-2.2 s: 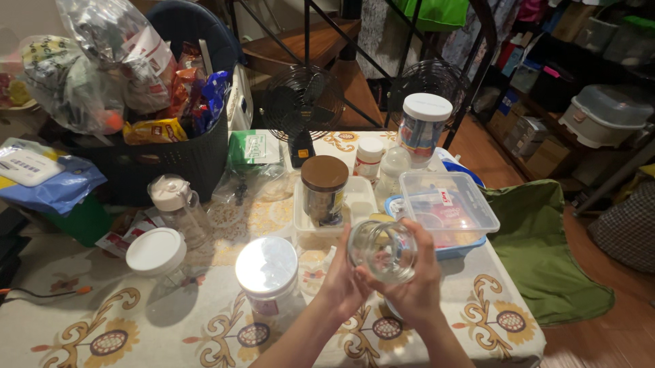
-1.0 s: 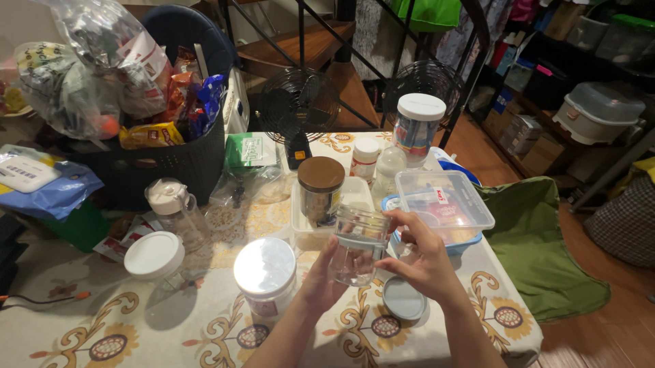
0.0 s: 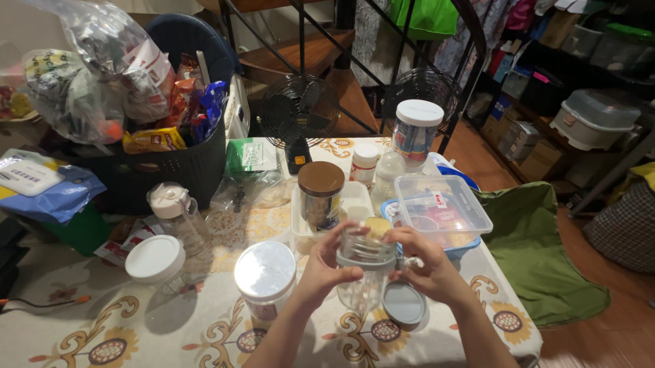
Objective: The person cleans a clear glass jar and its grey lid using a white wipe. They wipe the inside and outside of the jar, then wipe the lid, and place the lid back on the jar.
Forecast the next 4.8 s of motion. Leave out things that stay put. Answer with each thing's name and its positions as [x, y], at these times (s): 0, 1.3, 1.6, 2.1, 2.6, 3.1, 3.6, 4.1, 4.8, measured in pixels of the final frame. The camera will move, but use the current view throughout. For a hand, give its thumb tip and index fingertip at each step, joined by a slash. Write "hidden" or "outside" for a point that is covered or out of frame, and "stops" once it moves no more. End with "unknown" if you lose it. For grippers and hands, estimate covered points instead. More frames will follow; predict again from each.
clear glass jar with grey collar: [364, 269] [372, 277] [371, 280] [373, 275] [377, 284] [376, 279] [369, 287] [361, 289] [361, 289]
grey jar lid: [404, 304] [404, 304] [404, 304] [404, 304] [404, 304] [404, 304] [407, 300] [405, 231] [349, 208]
small crumpled white wipe: [411, 263] hidden hidden hidden hidden [419, 247] hidden hidden [374, 213]
left hand: [362, 275]/[357, 223] [348, 263]/[353, 241] [367, 275]/[364, 251] [362, 272]/[373, 251] [358, 285]/[366, 244] [369, 288]/[373, 274] [370, 307]/[376, 296] [364, 244]/[360, 220] [319, 198]/[359, 196]
right hand: [390, 274]/[387, 242] [399, 258]/[384, 240] [379, 274]/[385, 253] [381, 280]/[383, 254] [412, 270]/[397, 262] [407, 250]/[407, 234] [415, 290]/[422, 283] [424, 229]/[430, 228] [375, 224]/[380, 207]

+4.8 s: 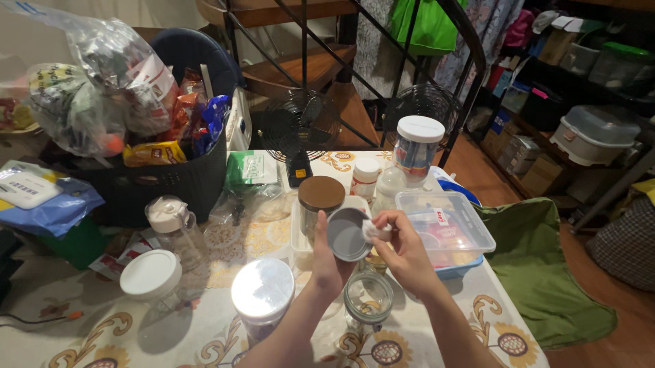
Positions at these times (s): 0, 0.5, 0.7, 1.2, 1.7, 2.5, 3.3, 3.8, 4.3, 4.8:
grey jar lid: [349, 234] [348, 246] [346, 248] [343, 244] [345, 252] [334, 251] [340, 248] [344, 248] [341, 251] [347, 249]
small crumpled white wipe: [374, 232] [350, 235] [351, 237] [333, 256] hidden hidden [395, 241] [332, 257] [348, 239] [340, 275]
left hand: [318, 216]/[359, 214] [330, 228]/[357, 218] [330, 235]/[352, 217] [323, 229]/[351, 221] [328, 231]/[357, 222] [318, 229]/[349, 222] [317, 228]/[352, 218] [321, 229]/[358, 222] [322, 233]/[350, 222] [329, 238]/[356, 226]
right hand: [375, 244]/[380, 226] [355, 242]/[359, 222] [351, 250]/[352, 232] [342, 272]/[337, 257] [349, 256]/[341, 241] [342, 243]/[336, 232] [405, 243]/[402, 233] [344, 274]/[332, 257] [360, 255]/[353, 230] [349, 281]/[349, 276]

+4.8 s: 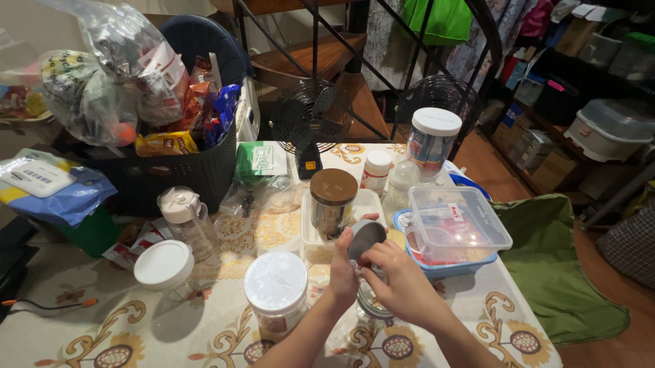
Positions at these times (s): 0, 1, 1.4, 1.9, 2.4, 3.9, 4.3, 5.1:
small crumpled white wipe: [356, 268] [383, 278] [383, 280] hidden hidden [367, 222] [346, 237] [365, 239]
right hand: [366, 273]/[365, 269] [393, 287]/[377, 261] [391, 291]/[378, 266] [384, 295]/[373, 265] [384, 295]/[370, 265] [379, 243]/[373, 221] [359, 262]/[346, 245] [371, 238]/[364, 233]

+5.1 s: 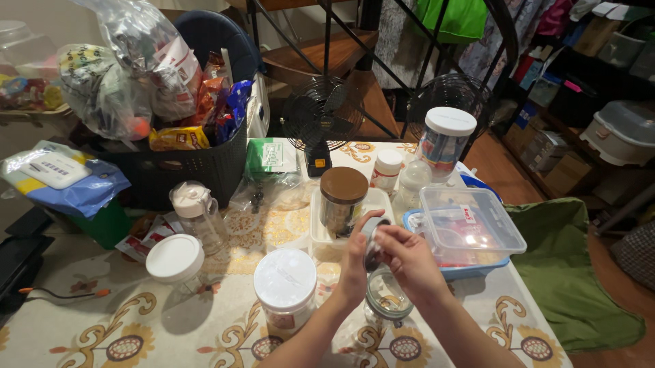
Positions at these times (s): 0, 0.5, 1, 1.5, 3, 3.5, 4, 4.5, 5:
grey jar lid: [372, 242] [372, 241] [376, 243] [372, 245] [386, 240] [381, 231] [374, 238] [382, 234] [379, 239]
small crumpled white wipe: [376, 238] [369, 244] [362, 252] hidden [421, 229] [382, 240] [382, 226] [384, 231] [386, 236]
left hand: [360, 236]/[380, 215] [354, 225]/[377, 210] [350, 226]/[386, 222] [351, 226]/[379, 214] [385, 244]/[375, 230] [379, 249]/[379, 235] [374, 248]/[373, 239] [380, 245]/[381, 230] [378, 249]/[384, 235]
right hand: [382, 237]/[375, 232] [382, 260]/[381, 249] [378, 279]/[362, 262] [383, 259]/[383, 250] [426, 239]/[426, 224] [395, 251]/[386, 236] [404, 240]/[389, 221] [402, 239]/[398, 215] [395, 242]/[394, 228]

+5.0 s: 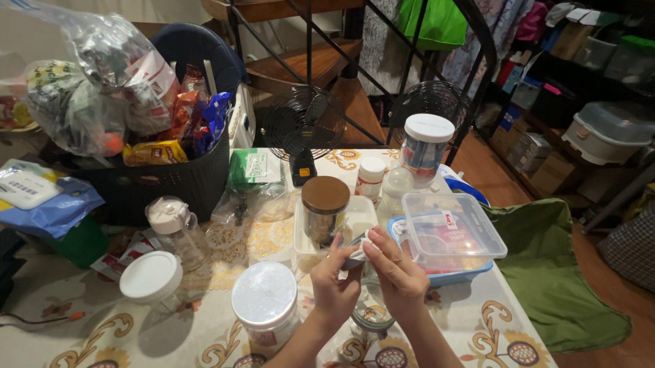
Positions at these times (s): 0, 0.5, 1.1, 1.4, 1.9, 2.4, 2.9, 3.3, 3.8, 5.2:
grey jar lid: [356, 252] [365, 248] [356, 249] [361, 254] [345, 237] [343, 238] [338, 238] [312, 227] [327, 228] [255, 227]
small crumpled white wipe: [361, 249] [366, 248] [391, 240] [404, 236] [407, 247] hidden hidden hidden hidden hidden
left hand: [356, 262]/[361, 248] [359, 262]/[360, 247] [352, 263]/[347, 235] [357, 269]/[355, 232] [347, 245]/[338, 237] [343, 244]/[333, 236] [338, 246]/[328, 238] [315, 248]/[321, 238] [331, 265]/[340, 241] [300, 269]/[267, 222]
right hand: [372, 256]/[369, 241] [384, 246]/[384, 226] [372, 268]/[358, 251] [403, 237]/[404, 229] [417, 256]/[415, 243] [404, 318]/[398, 301] [403, 300]/[397, 292] [344, 282]/[343, 280] [342, 270]/[343, 262] [284, 264]/[274, 247]

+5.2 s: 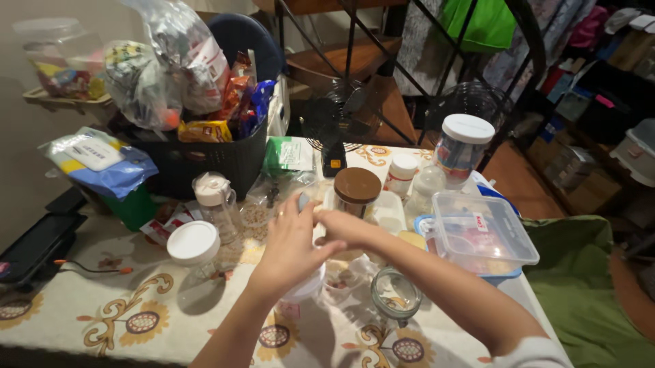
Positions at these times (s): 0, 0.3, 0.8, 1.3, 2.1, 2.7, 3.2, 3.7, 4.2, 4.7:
grey jar lid: [303, 202] [292, 209] [290, 206] [332, 199] [392, 225] [395, 227] [378, 243] [389, 242] [404, 241] [386, 249]
folded white tissue: hidden hidden hidden [360, 215] [419, 242] [455, 230] [398, 220] [398, 225] [418, 238] [397, 229]
left hand: [340, 246]/[313, 200] [331, 260]/[298, 209] [325, 254]/[296, 206] [347, 226]/[342, 203] [401, 225]/[401, 221] [400, 236]/[391, 221] [390, 244]/[383, 235] [390, 252]/[392, 232] [398, 254]/[399, 252] [396, 251]/[395, 235]
right hand: [321, 243]/[313, 227] [316, 243]/[308, 229] [320, 234]/[318, 229] [360, 234]/[357, 209] [439, 262]/[447, 254] [468, 231]/[478, 214] [389, 253]/[385, 223] [408, 233]/[405, 213] [431, 227]/[413, 220] [400, 252]/[399, 226]

